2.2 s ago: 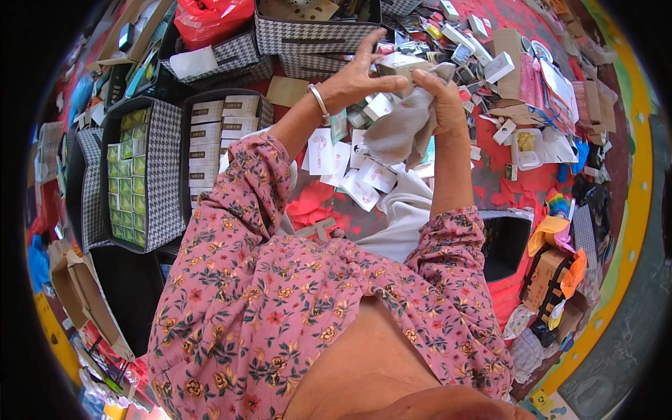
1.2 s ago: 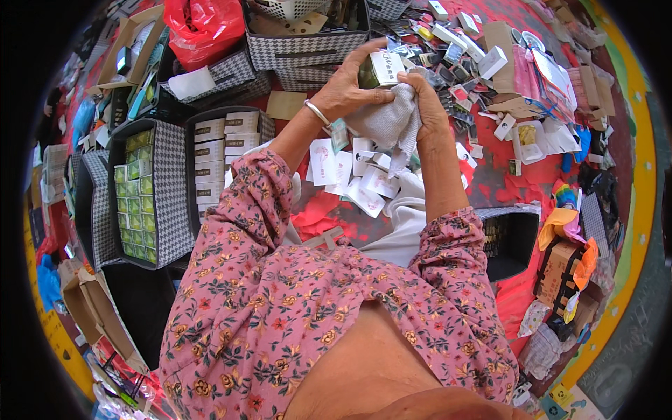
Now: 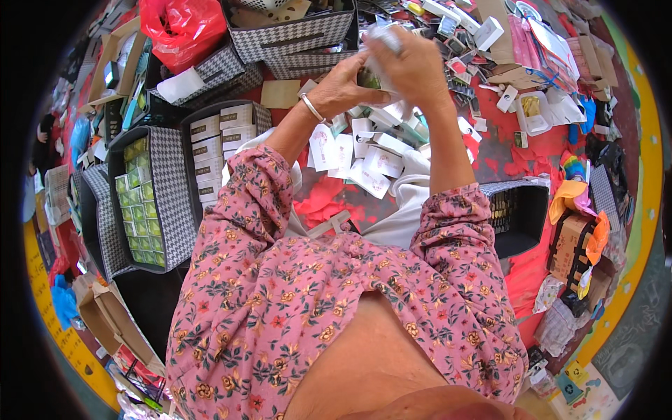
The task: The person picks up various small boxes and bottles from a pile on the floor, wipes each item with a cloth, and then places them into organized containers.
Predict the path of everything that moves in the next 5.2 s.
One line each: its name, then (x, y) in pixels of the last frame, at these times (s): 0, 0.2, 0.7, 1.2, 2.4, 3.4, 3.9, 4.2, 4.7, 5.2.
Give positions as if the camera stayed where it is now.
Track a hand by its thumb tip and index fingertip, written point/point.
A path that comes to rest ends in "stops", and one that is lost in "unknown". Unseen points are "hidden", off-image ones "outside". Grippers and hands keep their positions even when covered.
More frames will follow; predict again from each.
green and white light bulb box: (371, 77) (386, 65) (388, 44) (354, 39) (375, 68) (374, 50) (339, 43) (365, 71) (370, 77) (369, 60)
grey wiping cloth: (384, 50) (432, 72) (391, 86) (416, 75) (439, 63) (393, 102) (370, 86) (422, 56) (424, 66) (390, 97)
left hand: (388, 99)/(391, 62) (386, 92)/(389, 51) (366, 56)/(348, 25) (331, 28)/(360, 19) (387, 94)/(352, 28) (369, 71)/(371, 23) (324, 32)/(340, 26) (354, 51)/(368, 50) (344, 54)/(365, 56) (343, 40)/(377, 46)
right hand: (389, 33)/(405, 35) (441, 36)/(436, 45) (390, 56)/(398, 32) (447, 40)/(441, 38) (453, 32)/(449, 37) (395, 65)/(393, 49) (363, 71)/(376, 46) (417, 38)/(418, 41) (427, 44)/(435, 52) (396, 49)/(391, 40)

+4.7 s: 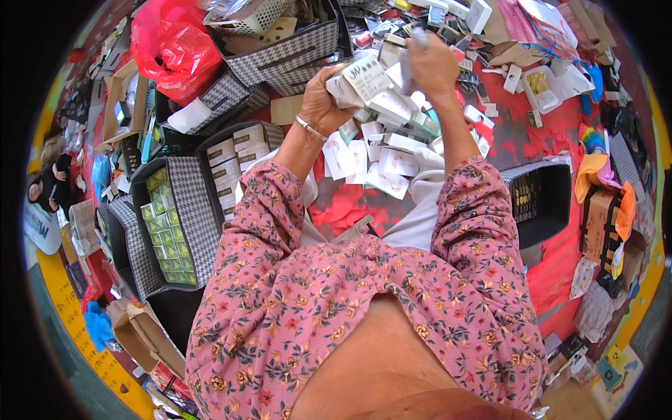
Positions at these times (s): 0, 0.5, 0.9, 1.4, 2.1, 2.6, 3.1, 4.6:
green and white light bulb box: (359, 82) (354, 66) (354, 65) (352, 68) (343, 66) (349, 76) (361, 97) (342, 77)
grey wiping cloth: (411, 61) (380, 98) (383, 96) (409, 87) (400, 70) (387, 95) (367, 57) (394, 92)
left hand: (330, 65)/(351, 63) (325, 52)/(360, 51) (353, 63)/(362, 59) (335, 60)/(353, 59) (323, 57)/(345, 56) (330, 54)/(356, 48) (348, 73)/(369, 73) (317, 60)/(351, 58)
right hand: (407, 38)/(419, 44) (374, 50)/(370, 42) (372, 50)/(371, 54) (416, 28)/(410, 34) (410, 28)/(407, 37) (368, 52)/(370, 63) (361, 50)/(370, 45) (382, 55)/(380, 57)

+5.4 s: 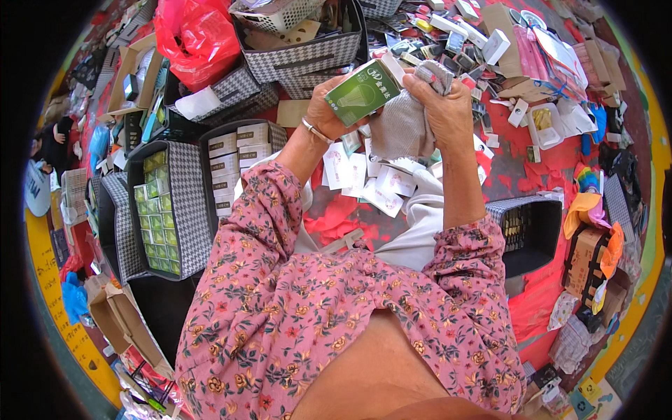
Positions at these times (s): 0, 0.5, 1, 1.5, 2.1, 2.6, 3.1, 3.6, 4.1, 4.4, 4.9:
green and white light bulb box: (363, 91) (367, 92) (370, 94) (373, 99) (372, 105) (375, 98) (372, 100) stops
grey wiping cloth: (406, 121) (408, 121) (406, 126) (415, 138) stops
left hand: (341, 72)/(373, 76) (348, 75)/(377, 81) (352, 78)/(383, 84) (359, 80)/(389, 85) (360, 85)/(391, 89) (359, 80)/(391, 86) (359, 82)/(388, 86) (364, 83)/(391, 82) (359, 84)/(388, 87) (359, 83)/(388, 82) (360, 83)/(388, 81)
right hand: (408, 78)/(406, 75) (412, 79)/(407, 73) (413, 81)/(407, 72) (409, 101)/(402, 65) (406, 114)/(396, 75) (416, 99)/(404, 65) stops

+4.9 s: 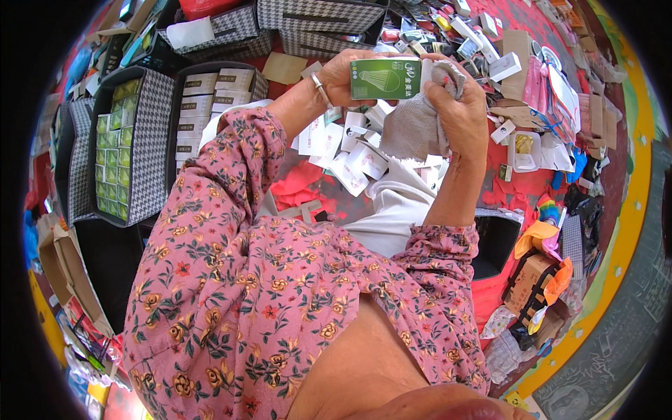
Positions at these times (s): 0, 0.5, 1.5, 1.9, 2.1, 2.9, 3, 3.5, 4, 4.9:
green and white light bulb box: (386, 79) (387, 82) (384, 75) (388, 73) (388, 75) (377, 57) (376, 54) (377, 59) (374, 59) (402, 81)
grey wiping cloth: (416, 124) (419, 127) (405, 116) (412, 114) (415, 115) (396, 122) (393, 122) (394, 118) (391, 117) (412, 130)
left hand: (378, 54)/(406, 61) (386, 58)/(411, 65) (382, 49)/(411, 53) (388, 44)/(411, 44) (389, 43)/(411, 43) (362, 32)/(399, 40) (358, 32)/(396, 39) (366, 34)/(401, 35) (364, 37)/(397, 45) (379, 107)/(419, 49)
right hand: (430, 85)/(424, 63) (430, 87)/(426, 67) (425, 80)/(424, 54) (430, 75)/(434, 54) (430, 76)/(433, 64) (413, 88)/(426, 53) (410, 91)/(424, 52) (410, 90)/(422, 52) (403, 80)/(415, 50) (428, 86)/(422, 68)

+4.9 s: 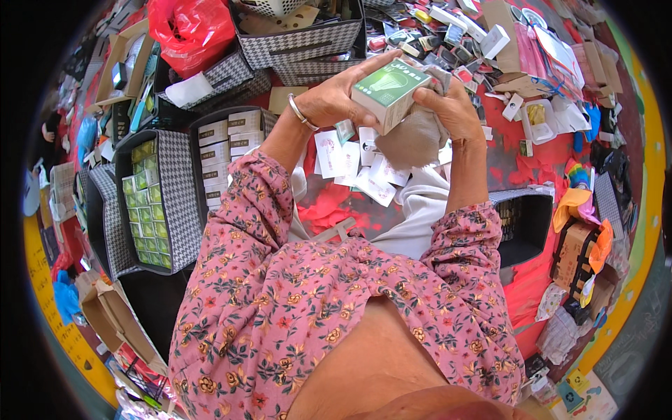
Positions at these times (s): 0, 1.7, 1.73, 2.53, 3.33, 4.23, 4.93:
green and white light bulb box: (391, 92) (373, 65) (368, 57) (363, 61) (389, 81) (187, 207) (145, 168)
grey wiping cloth: (413, 136) (439, 94) (440, 91) (383, 65) (412, 70) (406, 98) (407, 117)
left hand: (373, 125)/(399, 56) (366, 79)/(376, 48) (352, 58)/(373, 43) (352, 55)/(388, 62) (399, 112)/(384, 67) (204, 212)/(177, 211) (171, 140)/(148, 155)
right hand: (415, 92)/(406, 74) (464, 59)/(459, 65) (468, 59)/(460, 64) (365, 79)/(378, 73) (395, 74)/(406, 65) (401, 64)/(407, 63) (405, 88)/(407, 90)

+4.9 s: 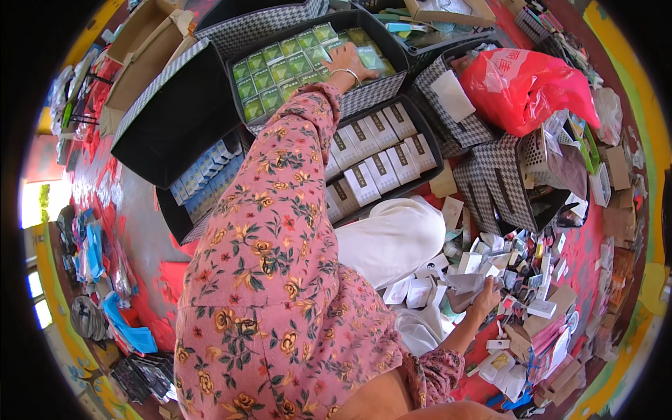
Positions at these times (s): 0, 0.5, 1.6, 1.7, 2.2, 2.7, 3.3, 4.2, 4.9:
grey wiping cloth: (468, 288) (464, 293) (495, 345) (495, 357) (440, 377) (415, 330) (417, 313) (407, 328) hidden
left hand: (377, 75)/(351, 49) (382, 74)/(399, 55) (481, 247)/(479, 236) (487, 253)/(490, 239) (501, 239)/(503, 228) (497, 243)/(499, 237) (492, 256)/(492, 253) (465, 278)/(463, 272) (444, 291)/(448, 282)
right hand: (491, 277)/(488, 278) (489, 285)/(484, 286) (510, 359)/(511, 365) (507, 373)/(508, 377) (457, 387)/(452, 388) (433, 321)/(424, 327) (439, 307)/(429, 312) (430, 327)/(423, 327) (441, 325)/(443, 331)

